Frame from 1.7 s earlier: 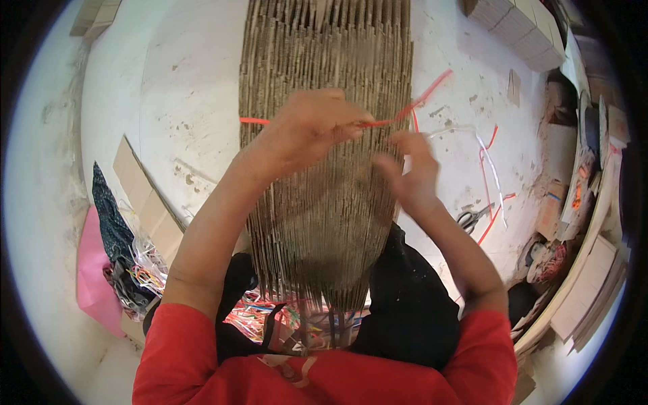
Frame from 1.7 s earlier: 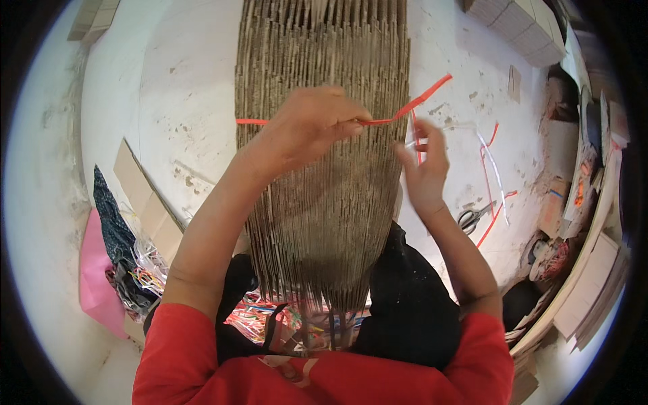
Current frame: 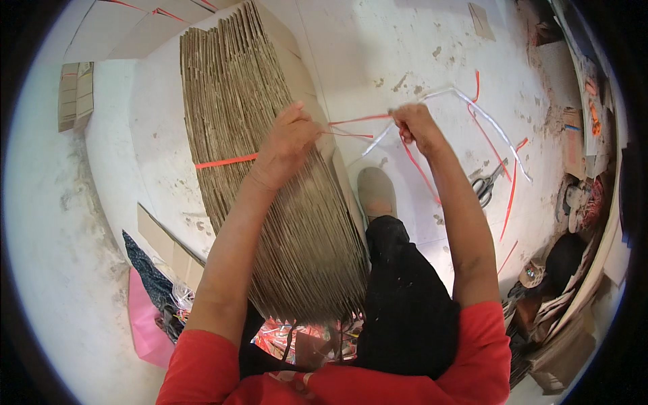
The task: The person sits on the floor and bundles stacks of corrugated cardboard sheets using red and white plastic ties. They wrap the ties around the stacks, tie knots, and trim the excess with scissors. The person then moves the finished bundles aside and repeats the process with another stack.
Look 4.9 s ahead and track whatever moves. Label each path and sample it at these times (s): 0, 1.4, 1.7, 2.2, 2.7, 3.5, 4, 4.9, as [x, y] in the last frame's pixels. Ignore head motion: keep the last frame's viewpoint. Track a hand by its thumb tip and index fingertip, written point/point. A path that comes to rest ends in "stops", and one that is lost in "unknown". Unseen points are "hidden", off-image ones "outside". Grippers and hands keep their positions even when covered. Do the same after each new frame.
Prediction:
red plastic tie: [326, 126] [319, 144] [306, 140] [316, 137] [303, 139] [302, 140] [302, 141] [303, 136]
left hand: [316, 137]/[321, 130] [310, 149]/[309, 153] [275, 148]/[267, 147] [299, 125]/[287, 150] [288, 129]/[278, 147] [277, 126]/[272, 149] [261, 121]/[260, 146] [348, 102]/[343, 92]
right hand: [393, 117]/[399, 126] [324, 155]/[320, 158] [355, 125]/[364, 139] [337, 89]/[354, 109] [372, 142]/[359, 135] [325, 103]/[337, 126] [323, 107]/[343, 126] [319, 122]/[313, 123]

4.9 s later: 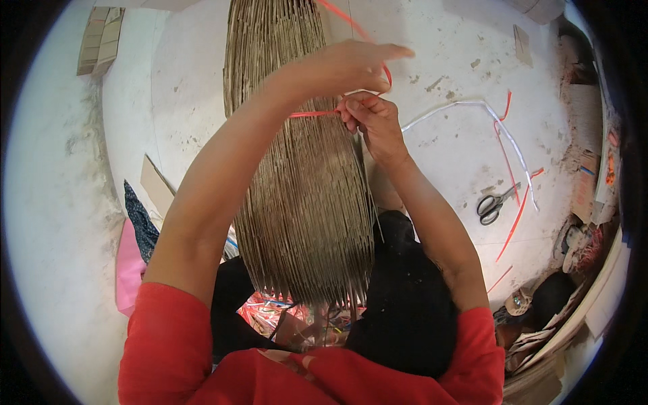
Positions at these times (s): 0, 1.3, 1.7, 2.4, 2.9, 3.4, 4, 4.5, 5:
stack of corrugated cardboard sheets: [299, 137] [299, 137] [299, 137] [299, 137] [292, 121] [269, 134] [276, 131] [288, 117] [296, 126]
red plastic tie: [329, 113] [341, 107] [343, 109] [290, 66] stops
white plastic tie: [468, 102] [468, 102] [468, 102] [468, 102] [468, 102] [259, 174] [239, 145] [411, 126] [328, 161]
left hand: [381, 88]/[378, 78] [334, 106]/[339, 106] [337, 100]/[335, 107] [221, 171]/[202, 149] [232, 177]/[246, 160] [236, 181]/[242, 185] [201, 144]/[207, 141] [242, 179]/[242, 170] [315, 184]/[325, 172]
right hand: [348, 103]/[342, 103] [346, 103]/[346, 90] [351, 96]/[352, 99] [380, 172]/[386, 139] [339, 145]/[357, 98] [263, 218]/[250, 191] [266, 215]/[255, 193] [259, 213]/[249, 196] [395, 172]/[396, 160]

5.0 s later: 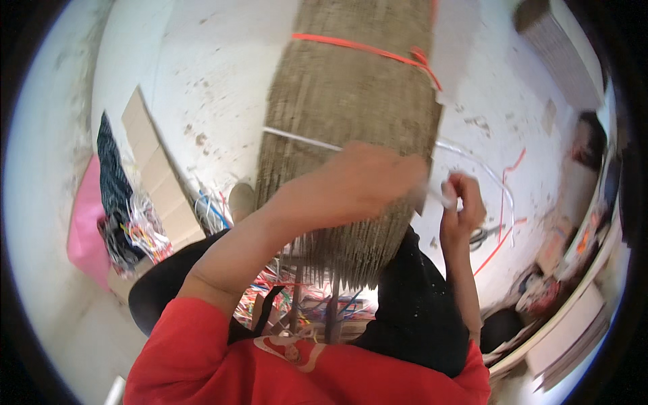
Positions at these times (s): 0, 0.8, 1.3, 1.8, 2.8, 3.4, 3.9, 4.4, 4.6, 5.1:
white plastic tie: [339, 149] [403, 138] [391, 159] [387, 143] [386, 139] [375, 148] [371, 149] [366, 147] stops
left hand: [391, 188]/[407, 179] [410, 155]/[416, 155] [409, 161]/[419, 159] [410, 165]/[424, 161] [417, 149]/[410, 157] [390, 155]/[376, 161] [389, 135]/[367, 152] [381, 127]/[362, 144] [383, 126]/[365, 145] [384, 121]/[367, 141]
right hand: [438, 192]/[440, 181] [424, 149]/[424, 144] [420, 161]/[419, 172] [502, 139]/[514, 131] [423, 171]/[413, 151] [430, 161]/[426, 168] [427, 149]/[431, 167] [427, 164]/[431, 163] [427, 164]/[430, 169] [413, 149]/[416, 163]

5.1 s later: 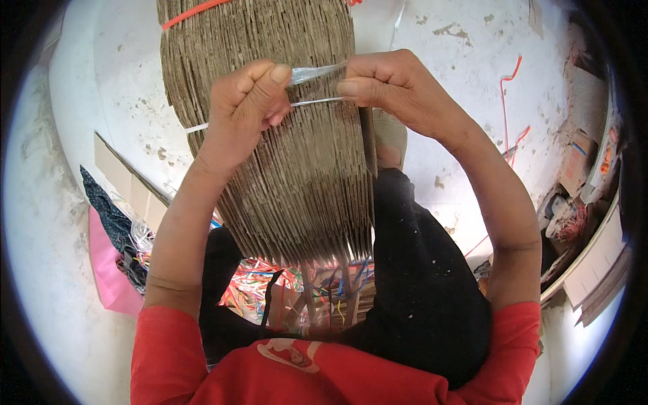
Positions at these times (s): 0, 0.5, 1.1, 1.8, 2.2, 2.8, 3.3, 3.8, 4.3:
white plastic tie: [316, 100] [308, 101] [305, 103] [307, 104] [325, 103] [300, 103] [293, 111] stops
left hand: [284, 68]/[278, 100] [289, 71]/[279, 107] [292, 70]/[280, 105] [281, 76]/[264, 112] [326, 90]/[312, 126] [275, 128]/[278, 80] [246, 140]/[239, 114] [220, 131]/[218, 124] [223, 123]/[231, 105]
right hand: [342, 87]/[359, 103] [357, 122]/[351, 108] [353, 117]/[351, 130] [351, 89]/[369, 108] [362, 77]/[370, 93] [358, 76]/[370, 91] stops

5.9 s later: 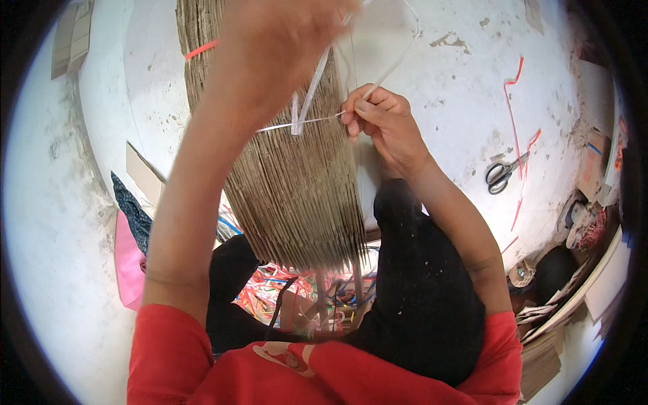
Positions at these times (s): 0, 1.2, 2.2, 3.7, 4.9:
white plastic tie: [314, 120] [345, 110] [311, 118] [321, 117] [320, 71]
black-handled scissors: [503, 173] [503, 173] [503, 173] [396, 147] [392, 142]
left hand: [331, 23]/[339, 20] [334, 111]/[343, 104] [286, 137]/[283, 105] [401, 68]/[390, 66] [428, 107]/[412, 102]
right hand: [358, 102]/[350, 108] [347, 108]/[353, 106] [442, 114]/[443, 99] [385, 177]/[395, 141] [367, 156]/[374, 118]

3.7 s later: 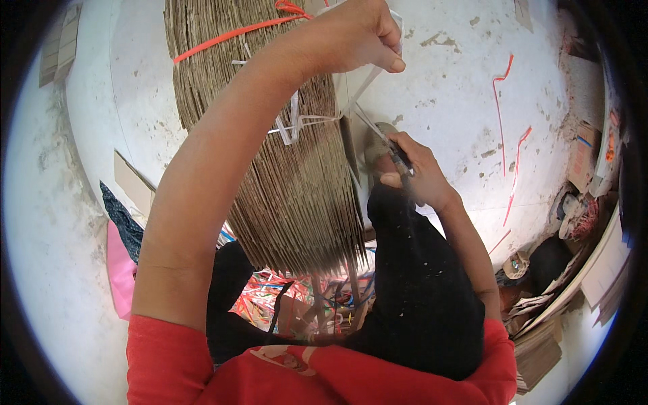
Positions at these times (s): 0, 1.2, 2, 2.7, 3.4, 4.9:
red plastic tie: [258, 25] [258, 25] [258, 25] [258, 25] [306, 23] [321, 32]
white plastic tie: [314, 119] [311, 73] [283, 130] stops
black-handled scissors: [390, 148] [388, 140] [410, 91] [405, 98] [401, 97] [375, 49]
left hand: [396, 70]/[386, 68] [423, 109]/[408, 104] outside [346, 4]/outside [336, 16]/[321, 11] outside
right hand: [380, 179]/[388, 142] [363, 159]/[368, 120] [399, 117]/[398, 106] [387, 120]/[392, 105] [381, 116]/[391, 102] [348, 64]/[371, 63]

